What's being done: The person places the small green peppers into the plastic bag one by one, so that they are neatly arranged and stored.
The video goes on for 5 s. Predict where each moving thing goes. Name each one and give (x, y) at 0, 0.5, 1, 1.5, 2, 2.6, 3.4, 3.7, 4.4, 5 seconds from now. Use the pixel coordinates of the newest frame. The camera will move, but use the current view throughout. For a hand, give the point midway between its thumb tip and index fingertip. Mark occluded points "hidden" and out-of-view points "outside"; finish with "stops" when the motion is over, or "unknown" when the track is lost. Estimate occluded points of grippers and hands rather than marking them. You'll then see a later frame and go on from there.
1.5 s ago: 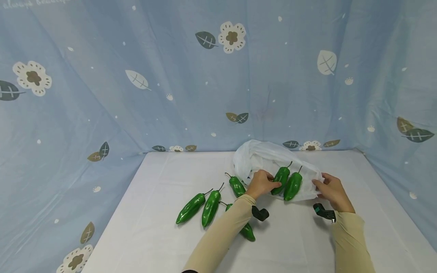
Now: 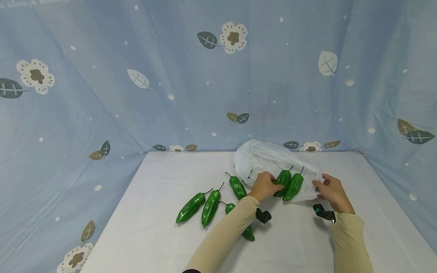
left hand: (280, 187) (280, 188) (278, 181) (273, 176) (264, 171) (247, 167) (221, 165) (213, 166) (191, 175) (181, 188)

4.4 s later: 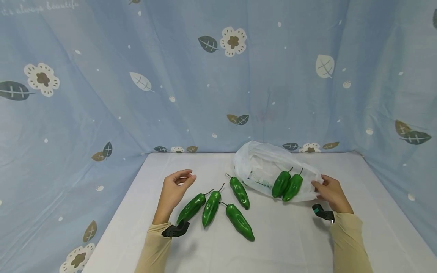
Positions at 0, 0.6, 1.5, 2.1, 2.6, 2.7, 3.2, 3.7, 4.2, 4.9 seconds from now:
small green pepper: (192, 208) (192, 208) (192, 208) (192, 208) (193, 208) (193, 208) (192, 208) (190, 205) (191, 200) (198, 191)
left hand: (192, 175) (182, 189) (184, 205) (186, 210) (186, 211) (187, 212) (186, 213) (183, 210) (184, 204) (193, 196)

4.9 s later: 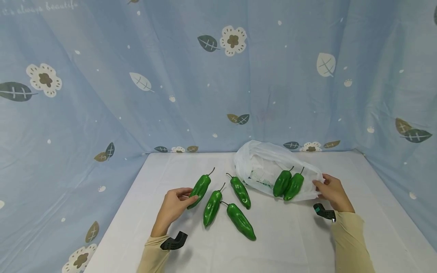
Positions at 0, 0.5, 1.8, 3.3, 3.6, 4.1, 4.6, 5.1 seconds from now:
small green pepper: (199, 191) (204, 185) (224, 172) (241, 164) (245, 163) (252, 162) (257, 163) (262, 166)
left hand: (194, 195) (199, 190) (220, 176) (237, 167) (242, 165) (249, 166) (254, 166) (259, 169)

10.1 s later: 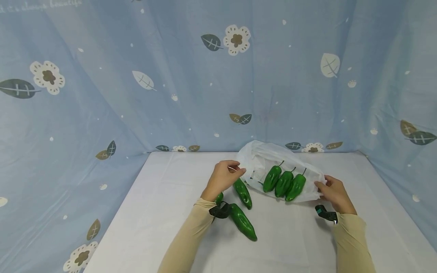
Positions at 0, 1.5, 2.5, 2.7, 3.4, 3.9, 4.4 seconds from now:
left hand: (243, 168) (208, 186) (208, 201) (209, 203) (210, 208) (208, 208) (206, 207)

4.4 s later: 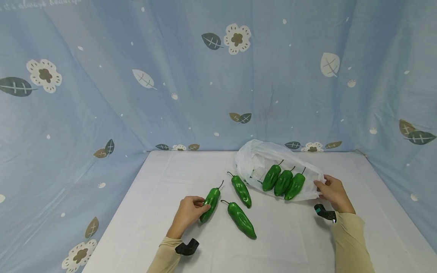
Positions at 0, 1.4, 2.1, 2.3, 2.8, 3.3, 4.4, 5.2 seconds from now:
small green pepper: (210, 205) (214, 186) (221, 176) (223, 173) (230, 168) (235, 164) (248, 160) (257, 163)
left hand: (206, 206) (209, 187) (217, 177) (220, 174) (225, 168) (231, 165) (245, 161) (254, 163)

